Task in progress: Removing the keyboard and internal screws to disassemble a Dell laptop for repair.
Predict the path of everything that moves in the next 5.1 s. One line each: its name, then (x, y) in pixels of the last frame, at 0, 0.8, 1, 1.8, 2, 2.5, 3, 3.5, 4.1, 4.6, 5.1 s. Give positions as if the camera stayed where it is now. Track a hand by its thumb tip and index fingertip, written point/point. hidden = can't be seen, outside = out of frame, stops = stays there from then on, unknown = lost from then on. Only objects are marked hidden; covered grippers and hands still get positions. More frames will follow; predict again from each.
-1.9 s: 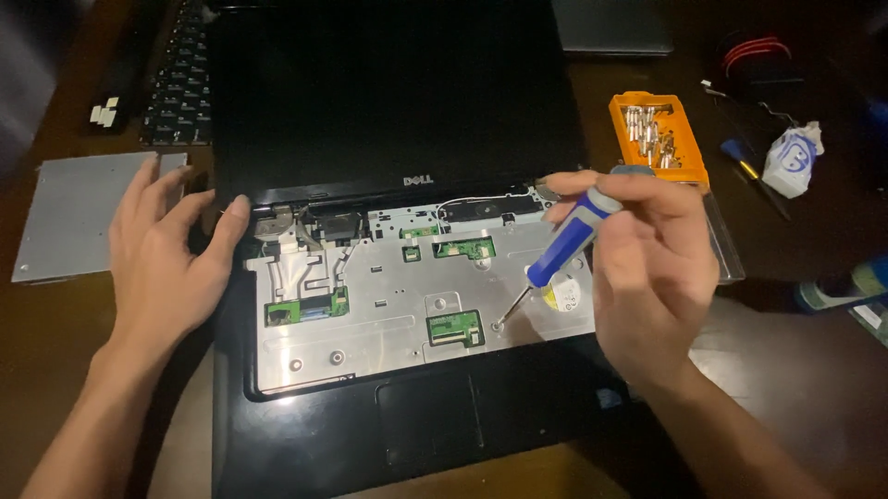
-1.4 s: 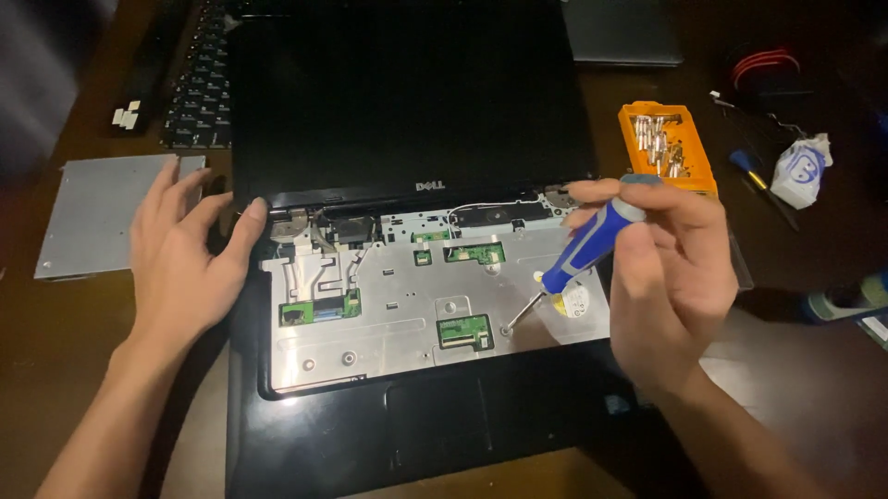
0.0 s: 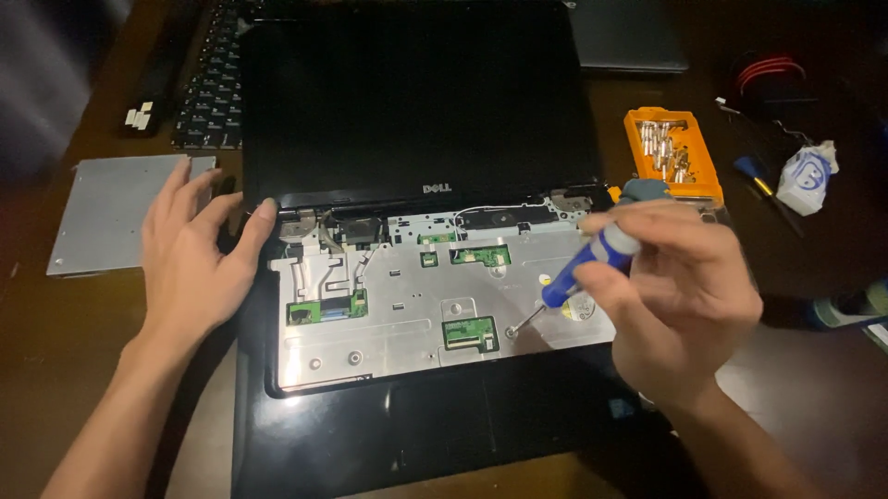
blue and grey screwdriver: (580, 273) (577, 274) (582, 269) (584, 261) (591, 276) (585, 288) (583, 286) (587, 290) (575, 287) (579, 282) (580, 277)
right hand: (585, 264)/(620, 231) (588, 266)/(620, 224) (612, 251)/(655, 192) (641, 243)/(634, 207) (605, 251)/(646, 230) (599, 276)/(625, 257) (598, 276)/(626, 255) (581, 299)/(635, 263) (596, 278)/(627, 243) (612, 266)/(642, 225) (615, 264)/(651, 214)

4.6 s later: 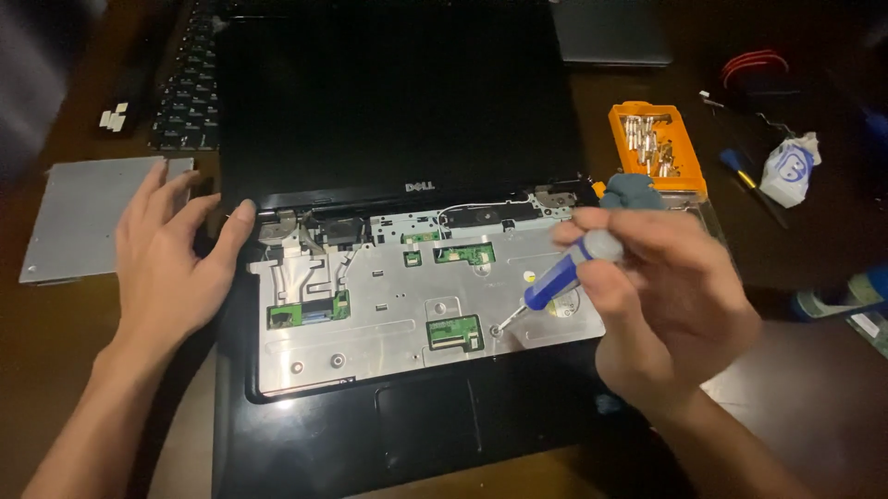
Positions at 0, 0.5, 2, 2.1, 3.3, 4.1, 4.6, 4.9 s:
blue and grey screwdriver: (558, 279) (558, 274) hidden outside (809, 276) (366, 292) (358, 294) (356, 293)

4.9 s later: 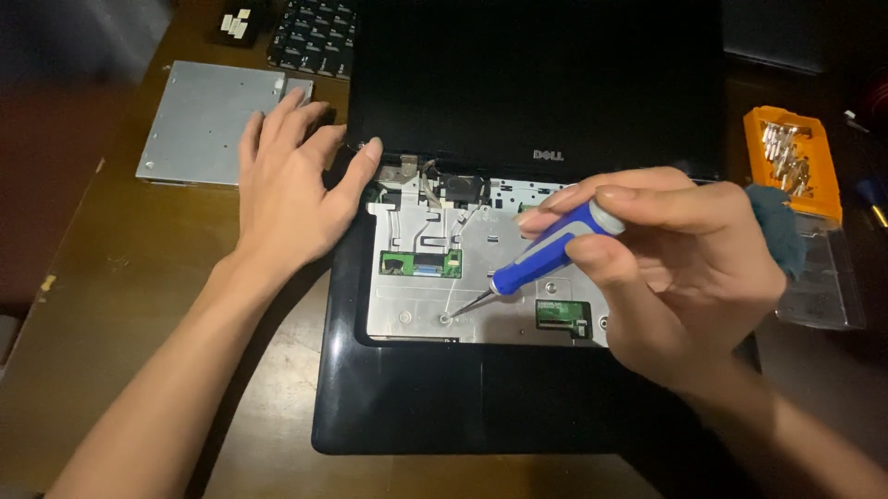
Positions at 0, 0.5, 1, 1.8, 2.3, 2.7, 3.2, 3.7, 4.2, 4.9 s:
blue and grey screwdriver: (544, 255) (503, 274) (467, 289) (462, 266) (467, 268) (478, 263) (473, 264) (490, 266) (471, 287) (480, 275)
right hand: (580, 235)/(606, 198) (519, 247)/(554, 229) (470, 275)/(483, 236) (487, 245)/(477, 218) (471, 258)/(489, 213) (506, 247)/(512, 190) (471, 248)/(492, 183) (465, 322)/(519, 238) (481, 296)/(460, 253) (449, 301)/(467, 246)

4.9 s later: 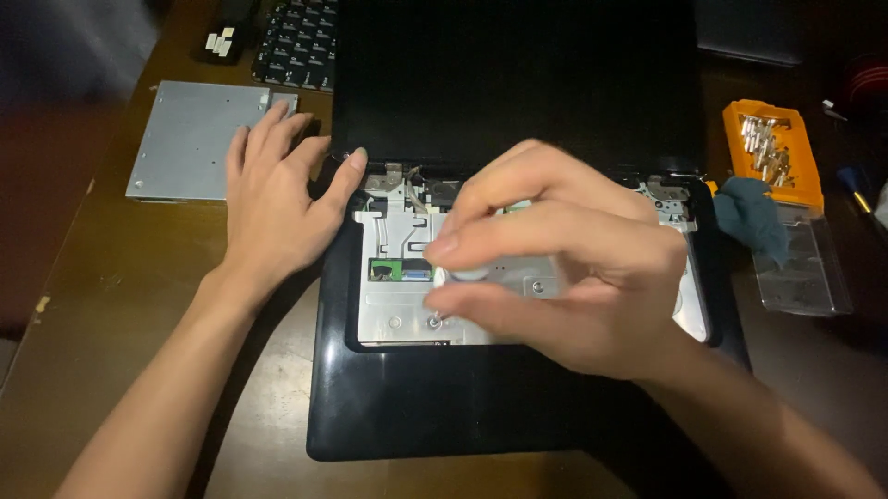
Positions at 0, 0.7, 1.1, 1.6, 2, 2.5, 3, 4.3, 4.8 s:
blue and grey screwdriver: (455, 276) (457, 248) (461, 253) (448, 254) (467, 255) (450, 260) (453, 285) (459, 268) (467, 251)
right hand: (427, 303)/(440, 249) (485, 215)/(427, 180) (471, 231)/(450, 158) (471, 229)/(410, 195) (454, 240)/(458, 151) (438, 244)/(424, 182) (432, 275)/(456, 239) (493, 234)/(451, 215) (485, 225)/(453, 178)

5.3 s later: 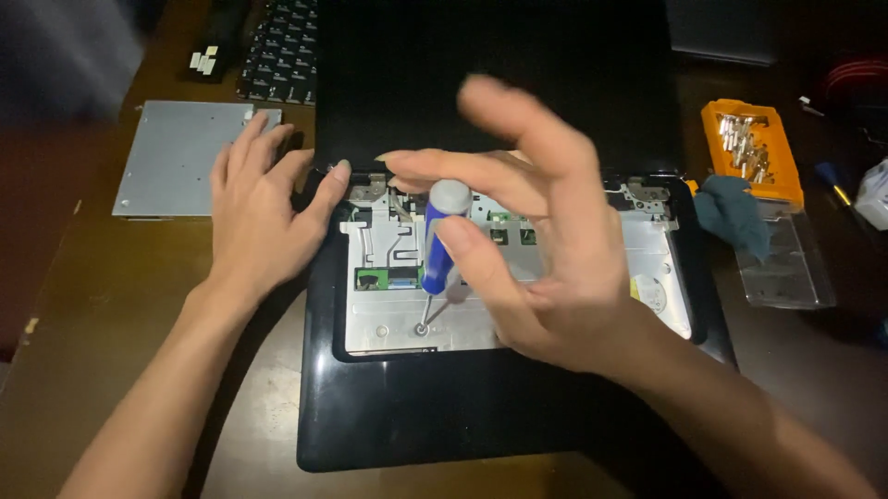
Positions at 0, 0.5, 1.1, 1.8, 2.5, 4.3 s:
right hand: (445, 225)/(481, 101) (433, 247)/(441, 141) (434, 250)/(438, 152) (462, 242)/(439, 158) (464, 242)/(434, 175) outside/(862, 227)

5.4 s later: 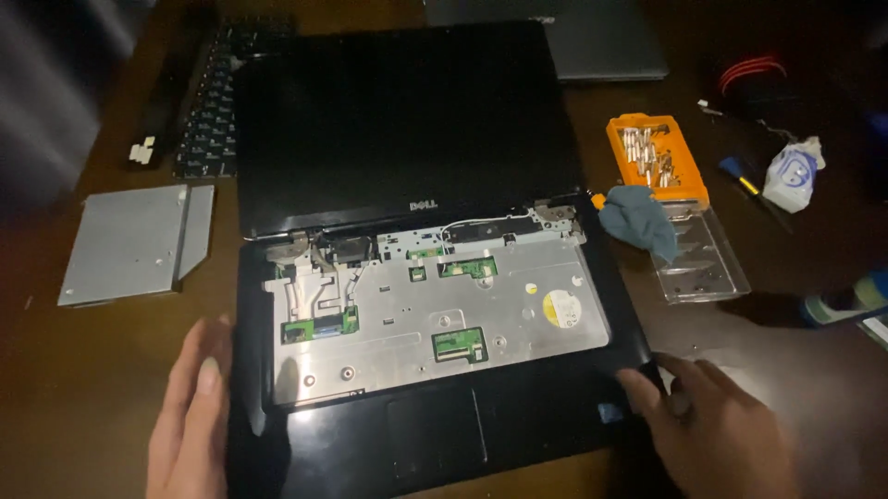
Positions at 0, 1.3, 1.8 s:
left hand: (216, 364)/(212, 327) (146, 381)/(199, 319) (89, 357)/(126, 274)
right hand: (626, 381)/(655, 360) (639, 379)/(669, 362) (713, 353)/(735, 342)

